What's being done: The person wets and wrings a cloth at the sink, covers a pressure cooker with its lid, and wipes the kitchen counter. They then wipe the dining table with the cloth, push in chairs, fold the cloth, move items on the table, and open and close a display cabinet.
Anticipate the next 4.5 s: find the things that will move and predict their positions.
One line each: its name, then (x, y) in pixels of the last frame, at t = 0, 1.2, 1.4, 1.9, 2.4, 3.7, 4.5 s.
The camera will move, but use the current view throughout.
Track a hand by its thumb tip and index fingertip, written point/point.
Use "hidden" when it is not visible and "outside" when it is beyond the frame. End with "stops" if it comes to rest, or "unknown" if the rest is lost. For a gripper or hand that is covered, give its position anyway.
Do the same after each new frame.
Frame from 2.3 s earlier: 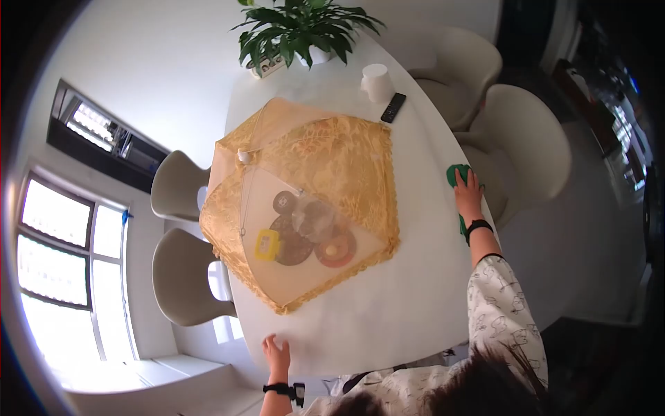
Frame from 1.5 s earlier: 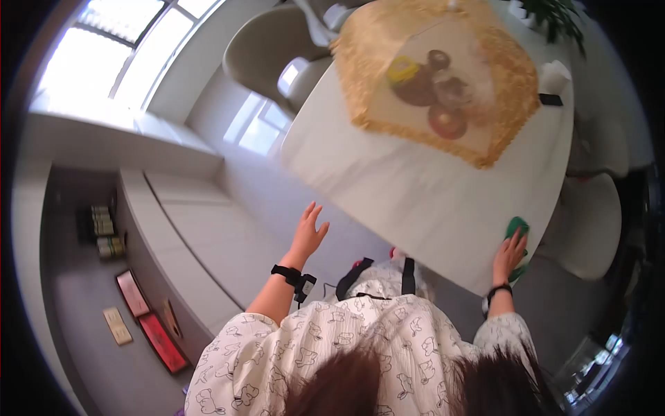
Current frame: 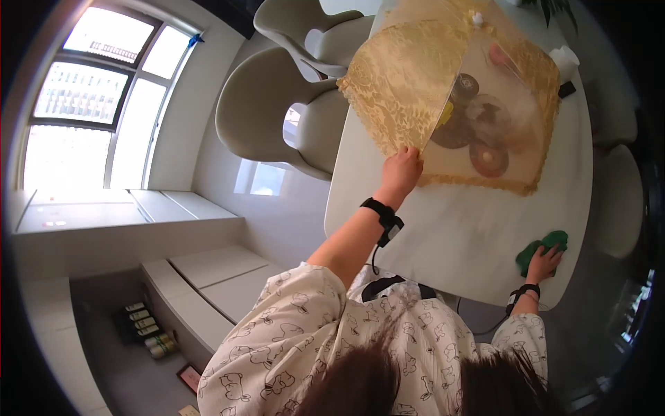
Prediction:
green cloth: (541, 251) (402, 56) (374, 113) (391, 202) (491, 218) (388, 235) (327, 235)
yellow lace mesh food cover: (454, 96) (428, 55) (441, 55) (463, 48) (473, 90) (515, 112) (515, 112)
left hand: (419, 163)/(410, 157) outside/(312, 2) outside outside (453, 163)/(444, 158) (427, 206)/(435, 185) (217, 228)/(219, 223)
right hand: (543, 246)/(558, 244) (403, 57)/(410, 44) (360, 88)/(356, 77) (392, 219)/(389, 202) (476, 225)/(491, 211) (390, 252)/(381, 238) (332, 249)/(323, 234)

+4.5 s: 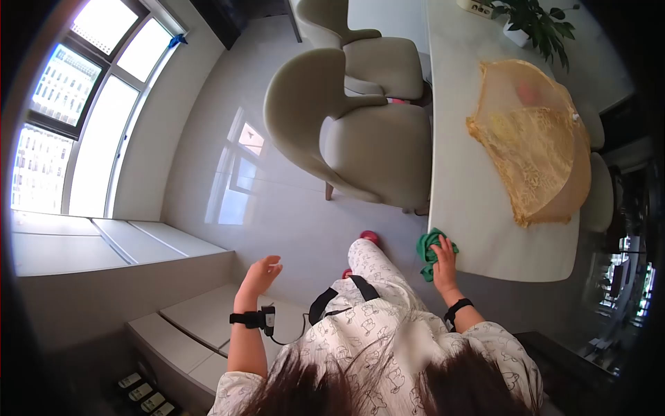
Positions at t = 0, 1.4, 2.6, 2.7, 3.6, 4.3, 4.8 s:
green cloth: (431, 251) (309, 193) (291, 209) (291, 209) (295, 94) (322, 50) (326, 32)
beige dining chair: (343, 133) (340, 127) (356, 153) (358, 153) (389, 104) stops
left hand: (281, 266)/(278, 259) (260, 55)/(266, 55) (346, 84)/(347, 92) (347, 86)/(346, 94) (328, 5)/(328, 9) outside/(338, 2) outside
right hand: (437, 263)/(429, 250) (330, 171)/(333, 195) (323, 204)/(317, 221) (325, 206)/(316, 224) (313, 85)/(307, 101) (340, 40)/(336, 51) (334, 23)/(336, 34)

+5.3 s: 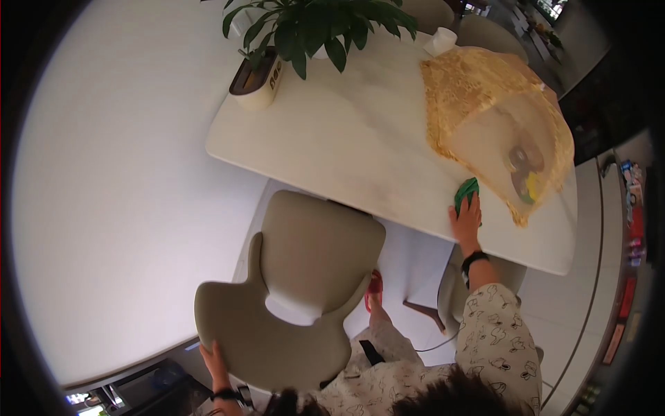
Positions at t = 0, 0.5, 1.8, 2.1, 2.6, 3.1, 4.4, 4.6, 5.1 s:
green cloth: (465, 193) (397, 81) (229, 129) (256, 174) (423, 163) (513, 229) outside outside outside
beige dining chair: (291, 293) (282, 295) (277, 302) (286, 302) (289, 291) (290, 295) (322, 314) stops
left hand: (214, 342)/(204, 338) (233, 363)/(211, 364) (230, 365)/(215, 367) (232, 366)/(217, 368) (223, 358)/(210, 361) (218, 358)/(209, 363) outside/(407, 409) outside outside
right hand: (453, 207)/(465, 195) (390, 87)/(397, 77) (233, 140)/(228, 136) (275, 177)/(269, 181) (419, 185)/(421, 168) (505, 243)/(510, 234) outside outside outside

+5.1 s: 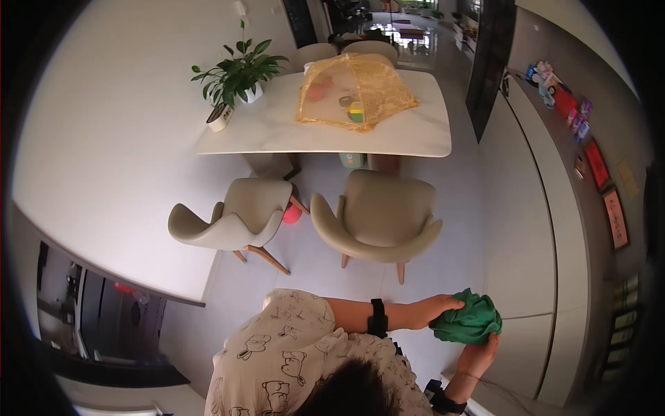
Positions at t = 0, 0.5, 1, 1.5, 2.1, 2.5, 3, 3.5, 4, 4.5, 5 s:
green cloth: (468, 318) (524, 234) (505, 173) (497, 149) (436, 77) (429, 125) (427, 131) (434, 106) (428, 125) (425, 126) (426, 119)
left hand: (463, 301)/(471, 308) (503, 211)/(506, 223) (498, 167)/(499, 174) (473, 143)/(474, 150) (420, 73)/(421, 77) (439, 139)/(433, 139) (409, 132)/(399, 140) (435, 118)/(432, 118) (409, 117)/(402, 120) (427, 139)/(422, 142) (422, 130)/(421, 134)
right hand: (493, 330)/(492, 315) (543, 235)/(536, 229) (515, 164)/(509, 166) (512, 138)/(510, 143) (456, 82)/(452, 86) (448, 122)/(446, 121) (418, 117)/(416, 115) (460, 109)/(450, 109) (437, 116)/(433, 115) (448, 134)/(455, 139) (451, 125)/(453, 127)

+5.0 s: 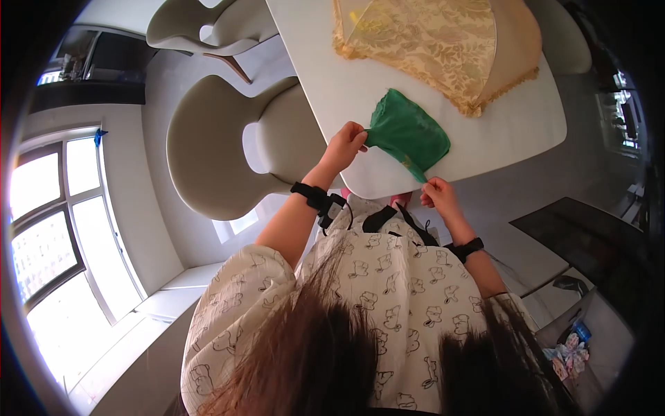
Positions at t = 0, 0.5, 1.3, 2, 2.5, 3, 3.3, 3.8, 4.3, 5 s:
green cloth: (407, 133) (433, 100) (410, 139) (411, 129) (453, 140) (399, 130) (399, 125) (416, 159) (399, 114) (380, 144)
left hand: (366, 135)/(364, 135) (392, 54)/(381, 58) (377, 128)/(373, 135) (372, 133)/(361, 129) (364, 130)/(354, 120) (307, 146)/(301, 140) (304, 151)/(298, 144) (423, 152)/(429, 107) (383, 139)/(391, 129) (356, 137)/(345, 120)
right hand: (423, 185)/(422, 190) (505, 116)/(500, 119) (453, 172)/(454, 174) (447, 147)/(451, 151) (492, 133)/(492, 126) (386, 159)/(385, 153) (391, 145)/(393, 140) (447, 143)/(445, 135) (427, 150)/(426, 144) (399, 151)/(392, 129)

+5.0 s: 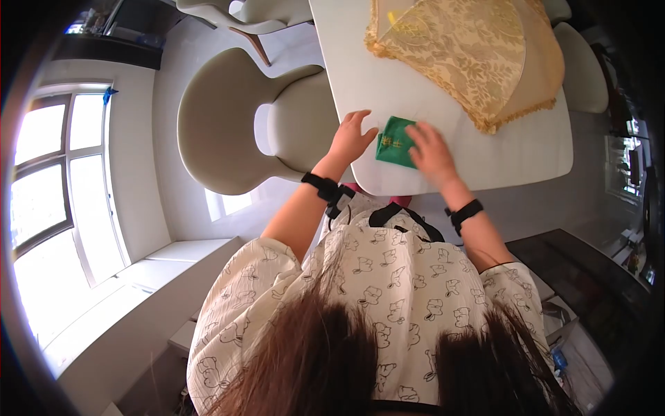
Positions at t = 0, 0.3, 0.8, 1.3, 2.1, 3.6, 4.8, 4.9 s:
green cloth: (398, 142) (454, 136) (428, 156) (553, 150) (529, 153) (501, 137) stops
left hand: (375, 132)/(367, 114) (320, 152)/(314, 143) (322, 173)/(319, 162) (358, 165)/(353, 151) unknown
right hand: (414, 153)/(411, 131) (445, 167)/(446, 144) (430, 188)/(424, 170) (541, 156)/(545, 146) (524, 166)/(530, 156) unknown

